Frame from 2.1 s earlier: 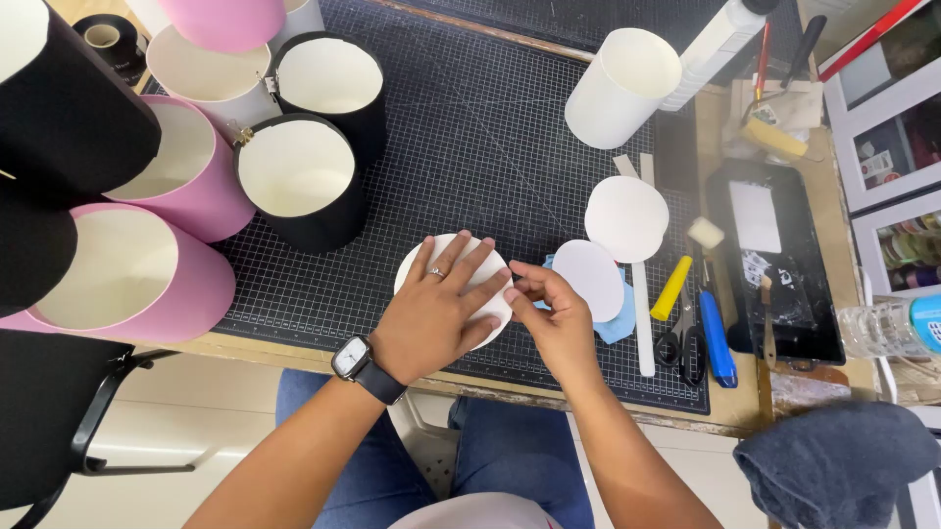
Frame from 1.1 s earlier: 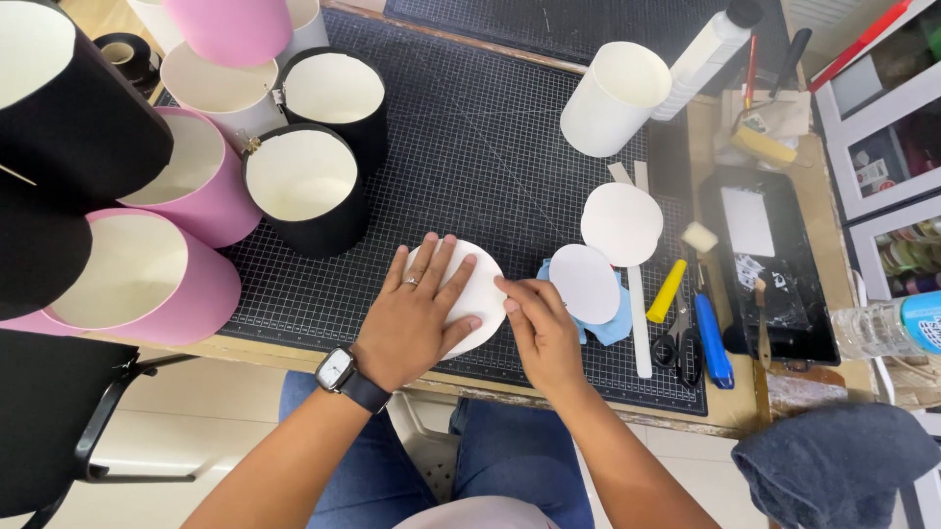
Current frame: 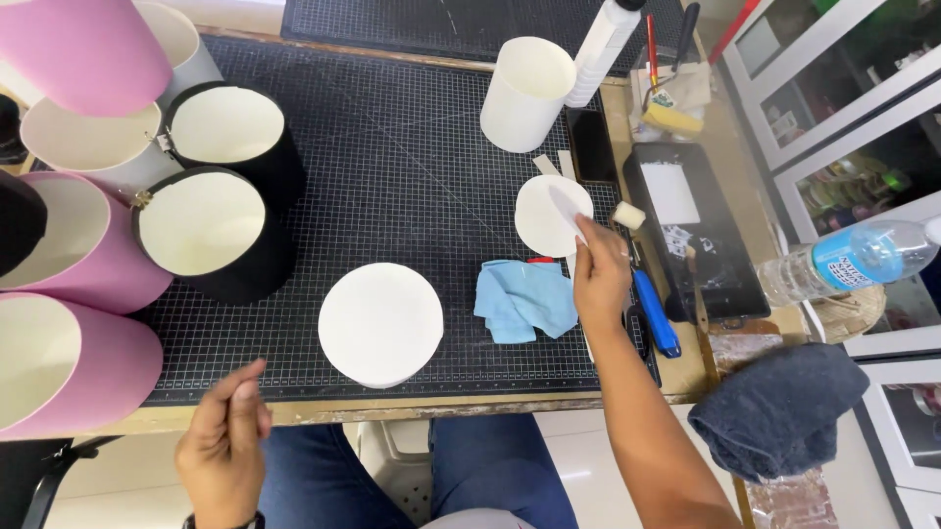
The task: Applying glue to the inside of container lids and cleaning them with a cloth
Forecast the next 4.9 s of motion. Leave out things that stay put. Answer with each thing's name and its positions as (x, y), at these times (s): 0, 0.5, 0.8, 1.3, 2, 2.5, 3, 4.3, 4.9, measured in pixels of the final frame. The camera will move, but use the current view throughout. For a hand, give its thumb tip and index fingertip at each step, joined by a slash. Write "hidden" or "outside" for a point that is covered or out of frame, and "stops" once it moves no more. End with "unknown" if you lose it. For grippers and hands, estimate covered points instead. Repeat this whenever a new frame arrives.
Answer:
white cylindrical container with closed end: (381, 326) (381, 326) (381, 326) (374, 329) (375, 326) (375, 324) (373, 334) (404, 342) (409, 342)
white paper disc: (568, 213) (542, 229) stops
light blue cloth: (525, 300) (505, 302) (493, 298) (370, 343) (380, 324) (423, 398) (337, 319) (430, 323) (431, 315)
left hand: (249, 392)/(255, 369) (222, 459)/(208, 431) (317, 399)/(299, 361) (422, 337)/(406, 297) (423, 335)/(400, 294) (423, 334)/(398, 290) (350, 354)/(261, 329) (390, 325)/(313, 270) (392, 336)/(314, 296)
right hand: (582, 241)/(580, 218) (477, 311)/(497, 287) (510, 274)/(518, 260) (413, 289)/(413, 267) (396, 274)/(401, 263) (436, 331)/(445, 323) (375, 271)/(382, 255) (417, 287)/(424, 275) (411, 291)/(407, 279)

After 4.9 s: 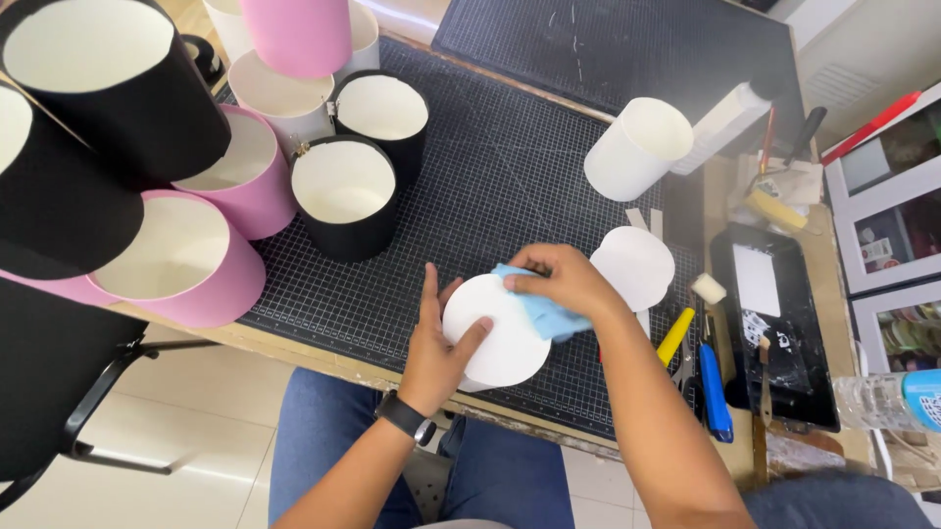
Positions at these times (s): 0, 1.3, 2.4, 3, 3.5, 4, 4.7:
light blue cloth: (544, 307) (556, 351) (510, 304) (553, 269) (571, 271) stops
left hand: (485, 321)/(425, 266) (500, 323)/(452, 247) (504, 337)/(425, 275) (486, 319)/(433, 270) (468, 294)/(440, 254) (449, 296)/(440, 269) (392, 313)/(402, 293)
right hand: (507, 288)/(505, 276) (536, 301)/(544, 302) (468, 299)/(465, 285) (554, 258)/(558, 237) (566, 336)/(560, 312) (609, 332)/(621, 315) (642, 367)/(650, 354)

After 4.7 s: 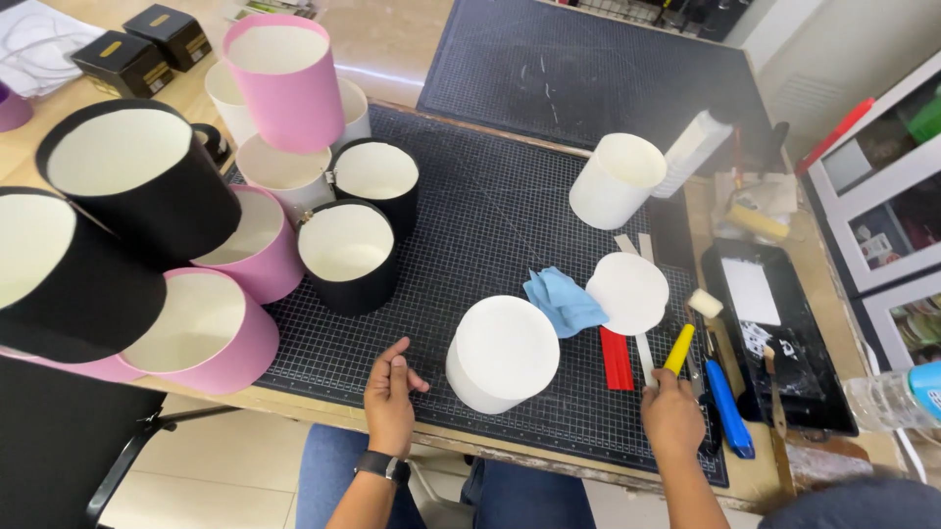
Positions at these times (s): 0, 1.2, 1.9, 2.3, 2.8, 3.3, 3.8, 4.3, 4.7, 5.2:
white bone folder: (645, 361) (596, 341) (566, 357) (569, 343) (579, 293) (507, 285) (496, 265) (490, 263) (472, 274) (479, 269)
left hand: (398, 360)/(406, 340) (371, 486)/(347, 454) (438, 342)/(440, 322) (433, 338)/(459, 340) (442, 343)/(443, 335) stops
right hand: (648, 387)/(655, 374) (578, 355)/(566, 346) (551, 349)/(547, 340) (557, 334)/(544, 333) (547, 283)/(535, 295) (463, 317)/(460, 311) (470, 291)/(465, 286) (464, 290)/(462, 288) (448, 303)/(447, 300) (454, 301)/(450, 296)

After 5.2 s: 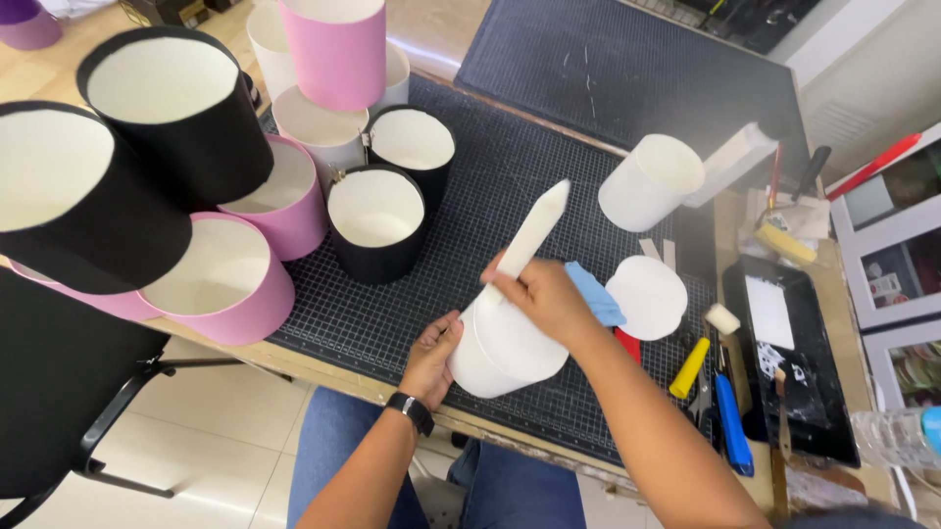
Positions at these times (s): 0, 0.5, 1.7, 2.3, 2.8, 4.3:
white bone folder: (526, 241) (523, 239) (540, 314) (587, 325) (608, 334) (565, 353)
right hand: (487, 274)/(481, 269) (486, 272)/(479, 268) (492, 347)/(481, 348) (529, 347)/(517, 344) (555, 356)/(549, 347) (505, 361)/(500, 356)

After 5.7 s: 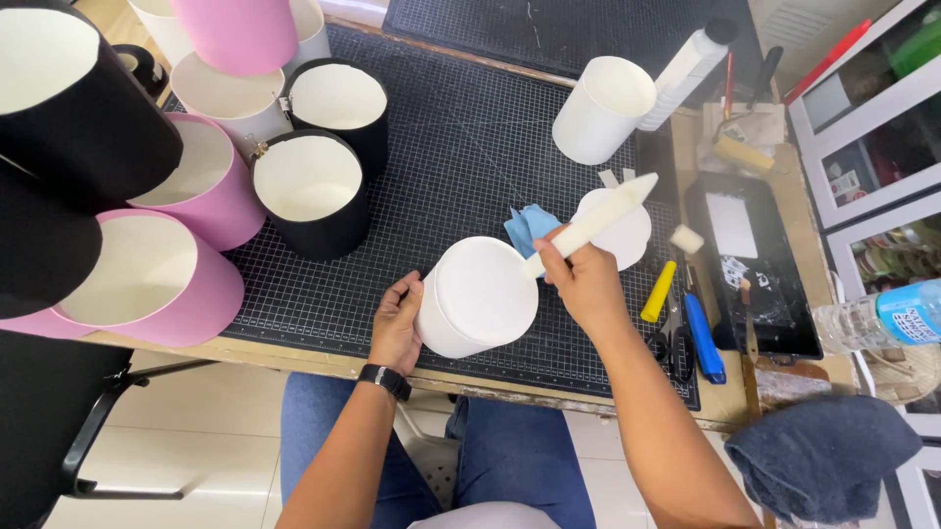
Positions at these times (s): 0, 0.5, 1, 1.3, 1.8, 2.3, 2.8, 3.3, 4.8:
white bone folder: (590, 225) (568, 196) (595, 234) (608, 259) (613, 276) (608, 283) (601, 276) (598, 266) (579, 299)
right hand: (540, 241)/(539, 249) (522, 222)/(524, 227) (539, 250)/(538, 250) (550, 278)/(545, 274) (551, 294)/(544, 288) (546, 298)/(541, 294) (543, 297)/(535, 290) (544, 285)/(539, 280) (517, 323)/(510, 317)

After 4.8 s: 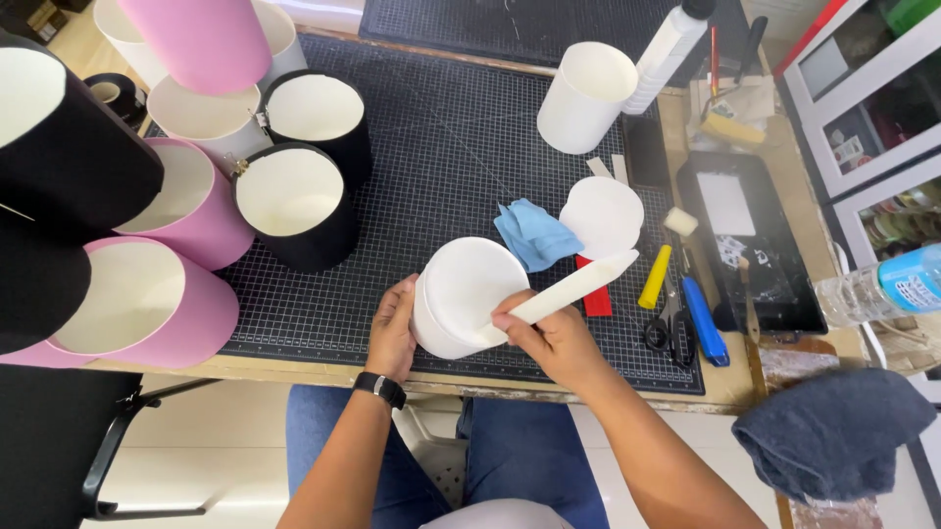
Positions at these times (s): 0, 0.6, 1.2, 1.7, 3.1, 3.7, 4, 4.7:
white bone folder: (562, 294) (537, 272) (532, 295) (502, 307) (513, 378) (541, 389) (577, 359) (601, 366)
left hand: (406, 287)/(415, 279) (480, 375)/(384, 268) (484, 363)/(402, 278) (483, 360)/(409, 276) (481, 360)/(411, 275) (480, 358)/(409, 273) (481, 361)/(401, 273) (481, 361)/(397, 276)
right hand: (501, 322)/(494, 316) (490, 296)/(484, 287) (493, 315)/(487, 304) (452, 322)/(447, 317) (455, 361)/(448, 350) (491, 383)/(479, 370) (502, 353)/(482, 337) (539, 355)/(521, 340)

